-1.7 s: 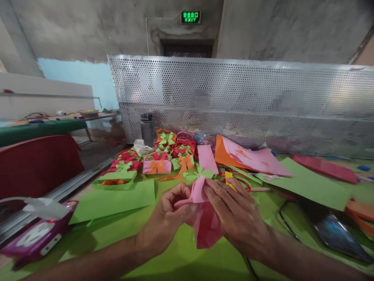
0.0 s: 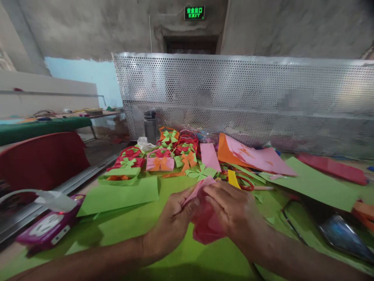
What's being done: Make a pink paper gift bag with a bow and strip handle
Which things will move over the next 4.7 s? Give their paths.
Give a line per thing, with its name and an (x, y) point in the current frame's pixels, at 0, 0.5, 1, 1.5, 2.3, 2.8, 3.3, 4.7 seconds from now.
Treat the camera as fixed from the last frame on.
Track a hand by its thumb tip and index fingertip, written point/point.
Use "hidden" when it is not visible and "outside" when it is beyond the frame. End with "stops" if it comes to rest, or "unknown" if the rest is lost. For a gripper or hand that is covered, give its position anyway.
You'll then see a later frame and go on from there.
folded pink paper bag: (205, 212) (209, 221) (209, 222) (208, 229) (202, 230) (202, 231) (202, 233) (193, 193)
left hand: (205, 198)/(214, 191) (210, 203)/(216, 209) (203, 197)/(194, 215) (203, 199)/(193, 214) (200, 195)/(189, 211) (199, 195)/(189, 211) (201, 199)/(192, 215) (191, 170)/(190, 180)
right hand: (213, 195)/(201, 195) (205, 195)/(205, 198) (210, 189)/(209, 178) (207, 197)/(212, 205) (209, 192)/(216, 206) (209, 191)/(218, 207) (205, 202)/(211, 210) (205, 187)/(205, 191)

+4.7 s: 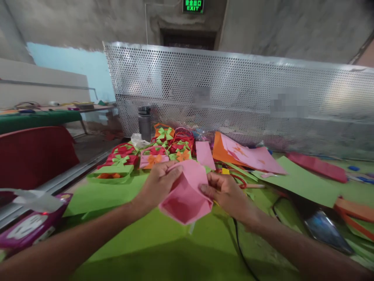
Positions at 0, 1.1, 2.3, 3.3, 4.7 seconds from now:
folded pink paper bag: (187, 192) (209, 185) (198, 203) (195, 211) (187, 186)
left hand: (185, 168)/(184, 179) (210, 165)/(200, 168) (202, 188)/(200, 189) (200, 195)/(194, 200) (190, 177)/(188, 183)
right hand: (200, 186)/(199, 190) (213, 170)/(217, 173) (206, 193)/(212, 192) (202, 198)/(197, 183) (210, 182)/(205, 176)

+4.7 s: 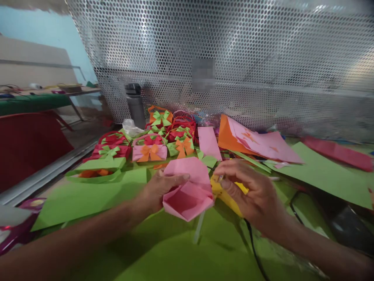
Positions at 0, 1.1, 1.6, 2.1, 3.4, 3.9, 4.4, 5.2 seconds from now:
folded pink paper bag: (189, 188) (193, 179) (206, 155) (203, 157) (198, 153) (199, 156) (200, 157) (197, 149)
right hand: (220, 186)/(213, 178) (220, 191)/(216, 196) (227, 174)/(223, 177) (227, 177)/(221, 179) (224, 176)/(228, 170) (222, 181)/(227, 175) (222, 180)/(226, 171) (226, 171)/(224, 168)

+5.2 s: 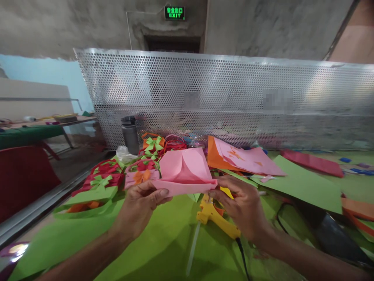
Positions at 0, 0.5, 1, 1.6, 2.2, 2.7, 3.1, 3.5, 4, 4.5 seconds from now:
folded pink paper bag: (185, 173) (184, 173) (185, 176) (186, 177) (188, 177) (192, 175) (191, 176) (190, 178) (189, 178) (189, 182)
left hand: (169, 190)/(167, 186) (170, 190)/(169, 188) (171, 194)/(170, 191) (171, 194)/(167, 193) (173, 194)/(172, 191) (177, 200)/(177, 191) (174, 195)/(175, 193) (173, 195)/(171, 197) (173, 195)/(169, 197) (175, 193)/(171, 200)
right hand: (210, 191)/(209, 189) (213, 192)/(206, 190) (211, 192)/(210, 195) (208, 195)/(207, 196) (212, 191)/(212, 200) (213, 188)/(212, 195) (210, 190)/(208, 193) (209, 190)/(211, 196) (209, 191)/(213, 196) (208, 186)/(218, 199)

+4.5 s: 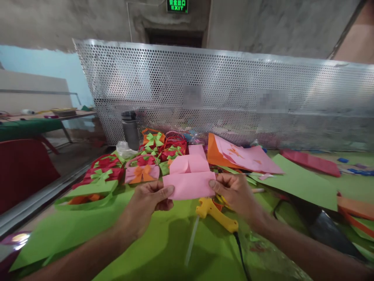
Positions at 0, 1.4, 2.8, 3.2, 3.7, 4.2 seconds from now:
left hand: (176, 188)/(171, 195) (177, 191)/(175, 194) (174, 190)/(170, 197) (175, 195)/(174, 182) (175, 193)/(175, 197) (173, 192)/(175, 188)
right hand: (208, 182)/(217, 194) (210, 182)/(222, 195) (212, 185)/(225, 198) (211, 189)/(225, 202) (212, 191)/(225, 204) (208, 193)/(210, 198)

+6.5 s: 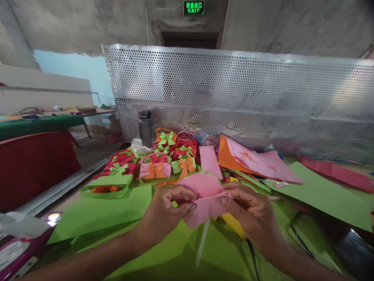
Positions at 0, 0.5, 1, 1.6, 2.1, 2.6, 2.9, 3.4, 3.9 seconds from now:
folded pink paper bag: (202, 200) (203, 201) (202, 200) (205, 206) (205, 211) (209, 218) (213, 211) (212, 213) (208, 211)
left hand: (195, 205)/(196, 201) (192, 204)/(194, 195) (195, 202)/(180, 165) (201, 207)/(200, 197) (207, 215)/(210, 201) (212, 223)/(208, 220) (211, 214)/(210, 206) (212, 216)/(210, 214) (205, 217)/(204, 216)
right hand: (222, 199)/(220, 206) (222, 198)/(223, 206) (221, 199)/(226, 187) (212, 215)/(213, 215) (210, 220)/(205, 211) (210, 225)/(210, 228) (211, 217)/(207, 211) (208, 221)/(206, 214) (213, 217)/(207, 211)

